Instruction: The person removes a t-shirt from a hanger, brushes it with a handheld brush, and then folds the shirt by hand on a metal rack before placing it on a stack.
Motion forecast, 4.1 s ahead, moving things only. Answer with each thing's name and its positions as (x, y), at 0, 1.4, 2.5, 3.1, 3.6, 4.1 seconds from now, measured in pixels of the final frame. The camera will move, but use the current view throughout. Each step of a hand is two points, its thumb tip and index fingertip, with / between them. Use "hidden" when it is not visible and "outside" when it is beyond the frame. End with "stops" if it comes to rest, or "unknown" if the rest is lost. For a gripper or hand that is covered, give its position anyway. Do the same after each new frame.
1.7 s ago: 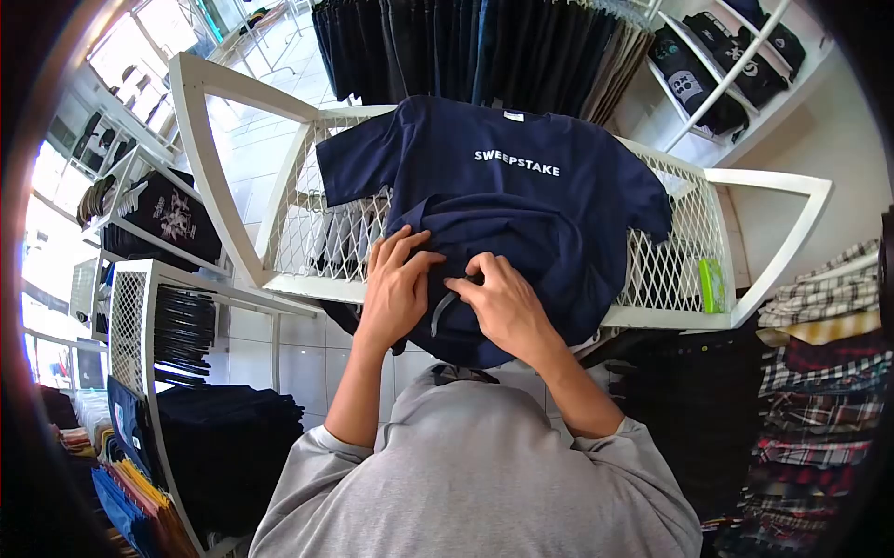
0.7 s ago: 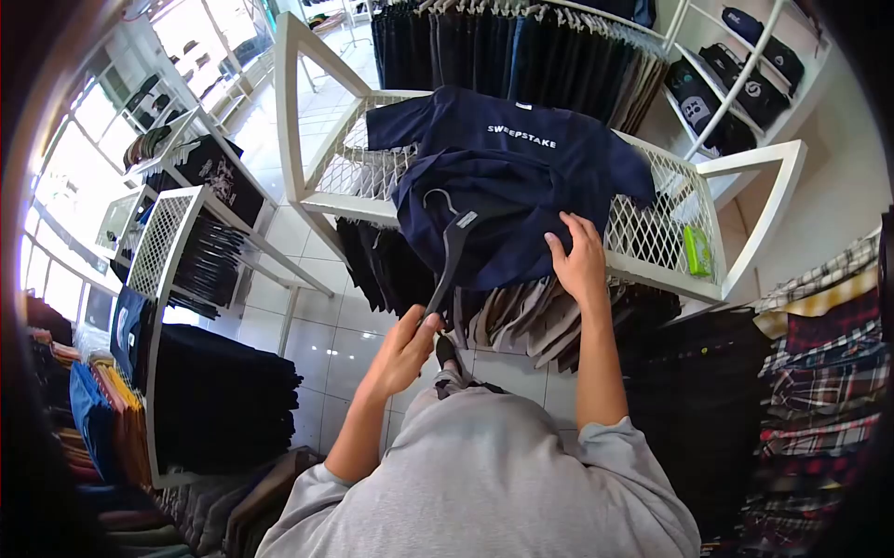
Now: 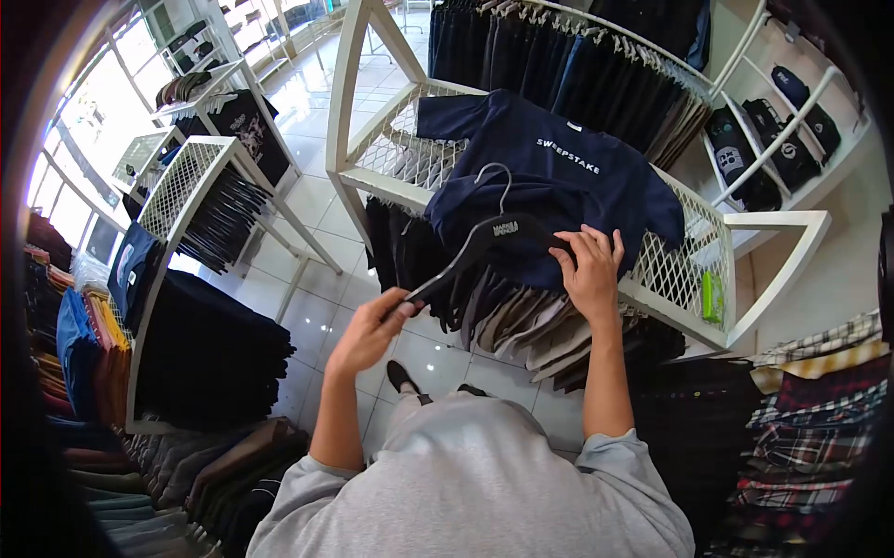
navy SWEEPSTAKE t-shirt: (548, 181) (548, 181) (548, 181) (548, 181) (548, 181) (542, 200)
black clothes hanger: (499, 230) (204, 285) (194, 253) (196, 256) hidden hidden
left hand: (413, 306)/(417, 306) (225, 301)/(228, 302) (191, 262)/(199, 258) (222, 293)/(233, 292) (352, 242)/(361, 235) (450, 208)/(447, 197)
right hand: (552, 250)/(561, 236) (240, 309)/(241, 304) (204, 263)/(207, 259) (248, 279)/(251, 275) (441, 246)/(442, 236) (584, 262)/(595, 264)

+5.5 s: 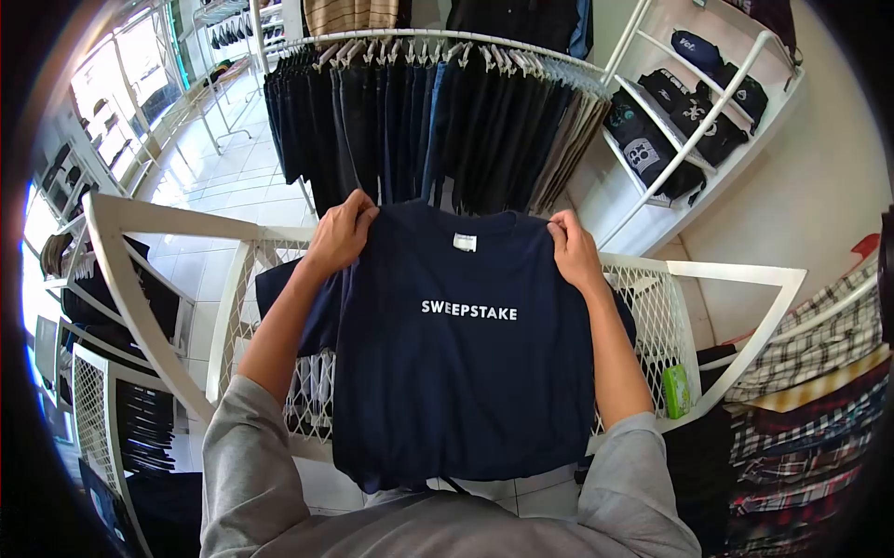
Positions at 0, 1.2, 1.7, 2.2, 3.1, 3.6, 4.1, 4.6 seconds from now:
navy SWEEPSTAKE t-shirt: (464, 342) outside outside outside (487, 545) (543, 509) (427, 504) (437, 484)
right hand: (550, 223)/(555, 221) outside outside outside outside outside (567, 537)/(573, 522) (677, 484)/(680, 474)

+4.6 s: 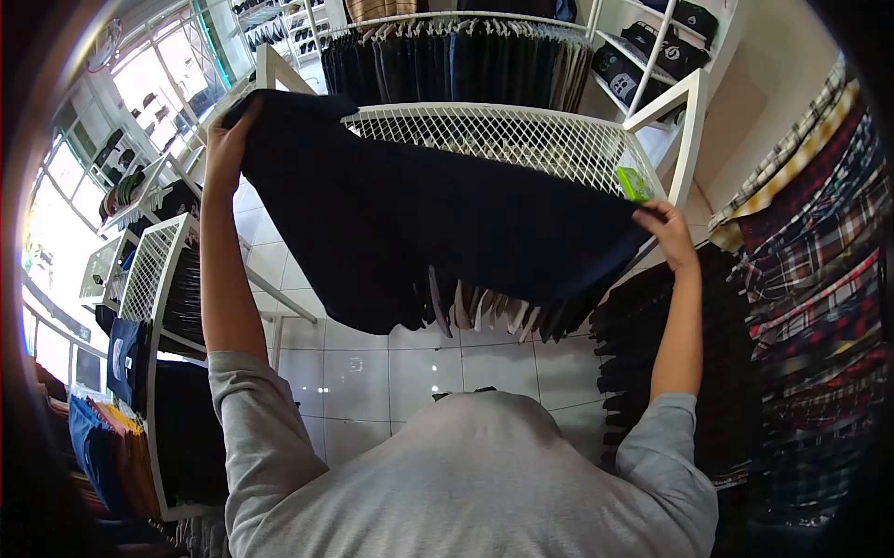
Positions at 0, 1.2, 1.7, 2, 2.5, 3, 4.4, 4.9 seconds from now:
navy SWEEPSTAKE t-shirt: (433, 223) (424, 84) (459, 152) (455, 136) (442, 143) (416, 157) (424, 166) (425, 154)
left hand: (258, 98)/(263, 102) outside (377, 75)/(372, 84) (357, 62)/(357, 71) (333, 139)/(329, 151) (336, 154)/(331, 154) (339, 126)/(346, 119) (328, 125)/(325, 128)
right hand: (633, 215)/(635, 210) (640, 55)/(637, 58) (564, 102)/(569, 111) (572, 103)/(575, 103) (566, 149)/(573, 138) (409, 137)/(409, 129) (393, 136)/(389, 135) (381, 139)/(388, 139)

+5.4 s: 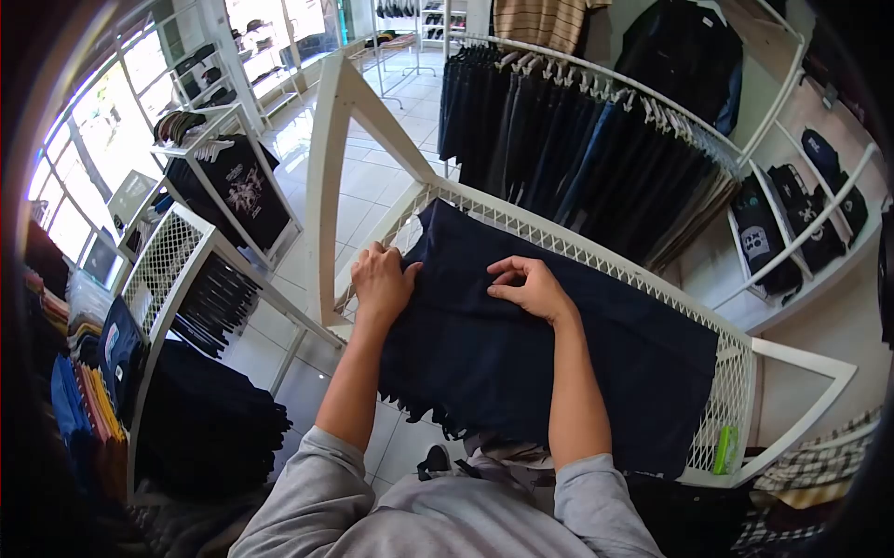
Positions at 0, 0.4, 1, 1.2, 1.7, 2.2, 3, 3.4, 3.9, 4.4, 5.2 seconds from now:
navy SWEEPSTAKE t-shirt: (531, 342) (531, 340) (529, 350) (529, 346) (537, 355) (570, 372) (601, 398) (600, 399) (561, 374) (562, 377) (560, 322)
left hand: (416, 265)/(398, 262) (410, 262)/(392, 263) (438, 253)/(421, 228) (453, 261)/(436, 230) (510, 329)/(505, 307) (630, 455)/(637, 436) (652, 465)/(660, 435) (632, 497)/(652, 469) (399, 372)/(357, 351) (394, 432)/(392, 423) (387, 285)/(360, 267)
right hand: (492, 292)/(491, 273) (477, 302)/(486, 288) (488, 265)/(491, 258) (487, 255)/(493, 249) (542, 289)/(556, 274) (660, 475)/(669, 482) (702, 495)/(702, 494) (677, 472)/(683, 469) (654, 480)/(671, 473) (687, 479)/(692, 471) (666, 375)/(681, 362)

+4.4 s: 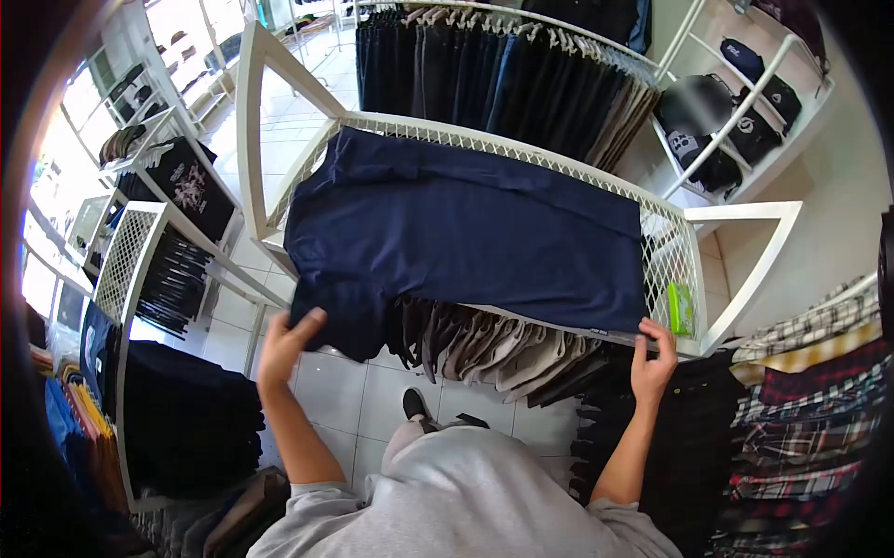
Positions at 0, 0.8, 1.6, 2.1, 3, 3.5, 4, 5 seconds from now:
navy SWEEPSTAKE t-shirt: (468, 237) (461, 195) (434, 199) (444, 197) (487, 217) (488, 211) (453, 198) (373, 192)
left hand: (321, 313)/(322, 312) (300, 179)/(281, 179) (292, 204)/(286, 212) (305, 210)/(293, 207) (621, 304)/(619, 279) (629, 259)/(623, 257) (430, 186)/(436, 192) (297, 196)/(283, 210)
right hand: (641, 337)/(643, 326) (577, 224)/(589, 211) (349, 218)/(360, 203) (380, 230)/(413, 191) (635, 214)/(638, 206) (625, 195)/(627, 191) (523, 106)/(513, 106) (345, 130)/(356, 125)

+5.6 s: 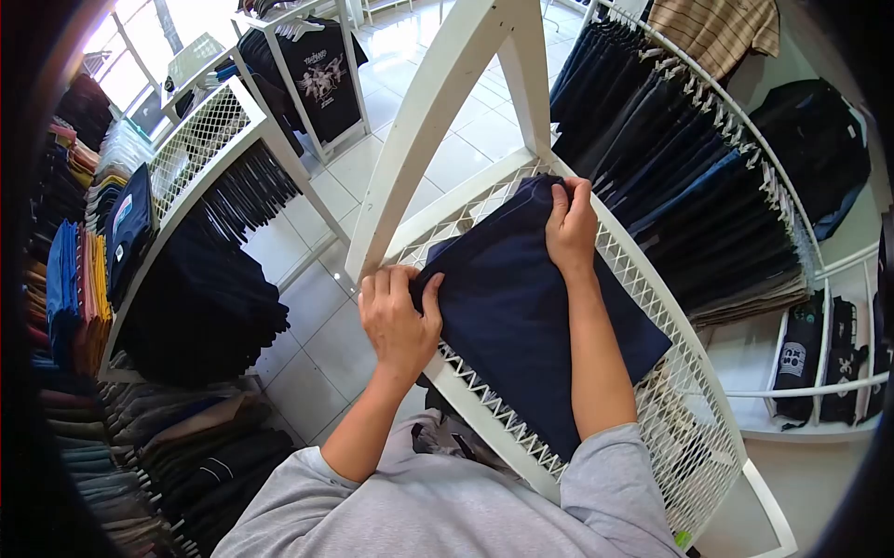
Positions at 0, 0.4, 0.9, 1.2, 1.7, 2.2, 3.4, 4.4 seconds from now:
navy SWEEPSTAKE t-shirt: (531, 307) (545, 328) (719, 442) (715, 387) (632, 492) (603, 422) (586, 400) (600, 402)
left hand: (436, 278)/(415, 278) (439, 279)/(417, 274) (776, 471)/(823, 386) (792, 347)/(832, 274) (563, 541)/(583, 520) (566, 415)/(550, 370) (557, 274)/(547, 268) (580, 273)/(554, 257)
right hand: (556, 183)/(566, 182) (598, 195)/(629, 190) (826, 402)/(849, 347) (827, 344)/(839, 316) (654, 491)/(659, 455) (639, 385)/(663, 352) (659, 291)/(661, 292) (675, 301)/(668, 292)

